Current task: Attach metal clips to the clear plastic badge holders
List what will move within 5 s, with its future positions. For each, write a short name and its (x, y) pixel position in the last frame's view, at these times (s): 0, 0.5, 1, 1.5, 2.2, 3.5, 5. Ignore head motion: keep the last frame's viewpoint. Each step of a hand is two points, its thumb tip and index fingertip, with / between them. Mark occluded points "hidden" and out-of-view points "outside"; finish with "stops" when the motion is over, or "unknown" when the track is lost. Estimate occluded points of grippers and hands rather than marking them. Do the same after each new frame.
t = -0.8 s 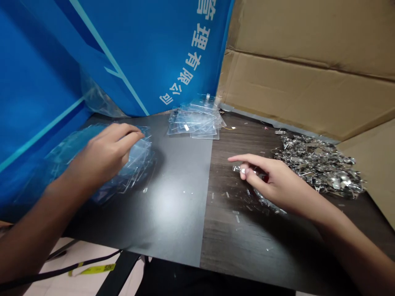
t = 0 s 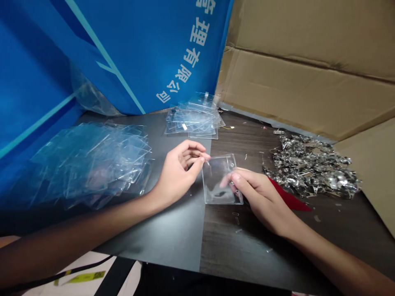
clear plastic badge holder: (220, 178) (213, 182) (212, 186) (206, 190) (212, 189) (207, 180) (206, 103)
silver metal badge clip: (235, 189) (229, 184) (224, 180) (227, 182) (233, 193) (227, 183) (217, 93)
left hand: (207, 158)/(204, 153) (225, 196)/(213, 179) (217, 184)/(204, 173) (213, 180)/(223, 167) (219, 190)/(225, 168) (217, 182)/(211, 161) (210, 96)/(213, 83)
right hand: (229, 174)/(224, 193) (219, 191)/(209, 198) (222, 184)/(214, 165) (223, 187)/(217, 183) (213, 202)/(222, 202) (222, 188)/(214, 181) (249, 152)/(249, 145)

